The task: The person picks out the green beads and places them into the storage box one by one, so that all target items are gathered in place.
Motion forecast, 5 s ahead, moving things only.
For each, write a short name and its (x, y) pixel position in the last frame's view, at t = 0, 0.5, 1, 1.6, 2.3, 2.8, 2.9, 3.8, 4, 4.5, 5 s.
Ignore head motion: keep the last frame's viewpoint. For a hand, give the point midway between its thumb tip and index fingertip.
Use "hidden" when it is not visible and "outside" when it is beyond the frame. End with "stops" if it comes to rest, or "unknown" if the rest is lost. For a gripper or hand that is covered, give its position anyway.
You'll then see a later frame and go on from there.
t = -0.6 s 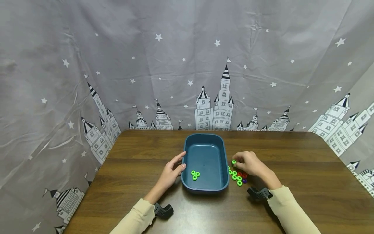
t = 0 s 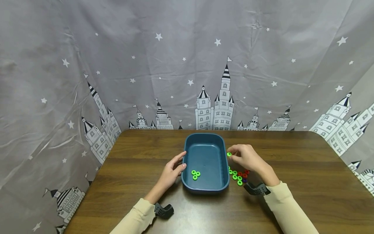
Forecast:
green ring bead: (229, 154) (216, 154) (204, 158) (200, 164) (200, 169) stops
right hand: (222, 155) (207, 154) (196, 158) (192, 164) (193, 169) (193, 170) (193, 170) (192, 170) (192, 170) (193, 164) (209, 155)

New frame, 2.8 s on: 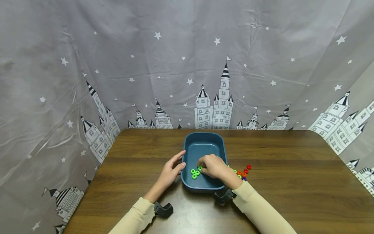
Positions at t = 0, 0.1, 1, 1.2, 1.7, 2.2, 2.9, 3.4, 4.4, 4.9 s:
right hand: (192, 169) (192, 169) (192, 169) (191, 169) (192, 163) (209, 154) (222, 159) (219, 165) stops

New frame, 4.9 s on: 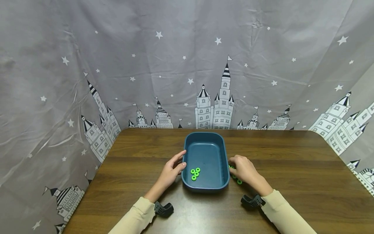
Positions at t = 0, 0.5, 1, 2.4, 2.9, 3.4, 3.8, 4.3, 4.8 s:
green ring bead: (231, 167) (231, 167) (230, 162) (203, 159) (199, 166) (199, 170) (200, 173) (200, 176) (199, 177)
right hand: (221, 166) (221, 165) (222, 160) (195, 159) (191, 165) (192, 171) (193, 174) stops

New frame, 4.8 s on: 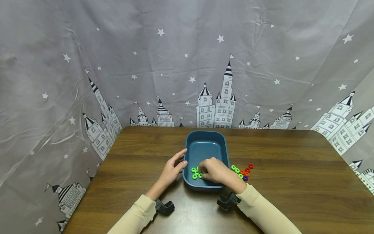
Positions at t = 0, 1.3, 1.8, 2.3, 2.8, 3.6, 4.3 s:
right hand: (194, 174) (196, 165) (214, 154) (224, 158) (226, 165) stops

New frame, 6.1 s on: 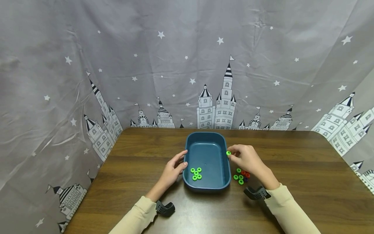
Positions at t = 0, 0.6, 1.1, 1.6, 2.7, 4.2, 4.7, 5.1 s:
green ring bead: (228, 153) (213, 158) (205, 161) (200, 165) (202, 171) stops
right hand: (221, 153) (206, 157) (197, 162) (193, 165) (195, 171) (196, 172) (195, 170) (203, 157)

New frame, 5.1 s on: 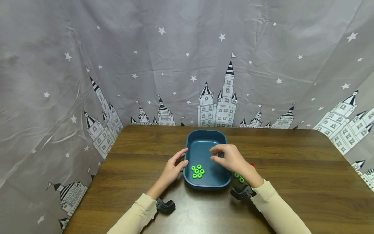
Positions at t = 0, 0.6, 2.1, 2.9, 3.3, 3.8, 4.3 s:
green ring bead: (239, 169) (239, 169) (239, 168) (239, 164) (238, 158) (231, 152) (217, 152)
right hand: (204, 155) (230, 160) (232, 168) (232, 164) (231, 158) (224, 152) (210, 151)

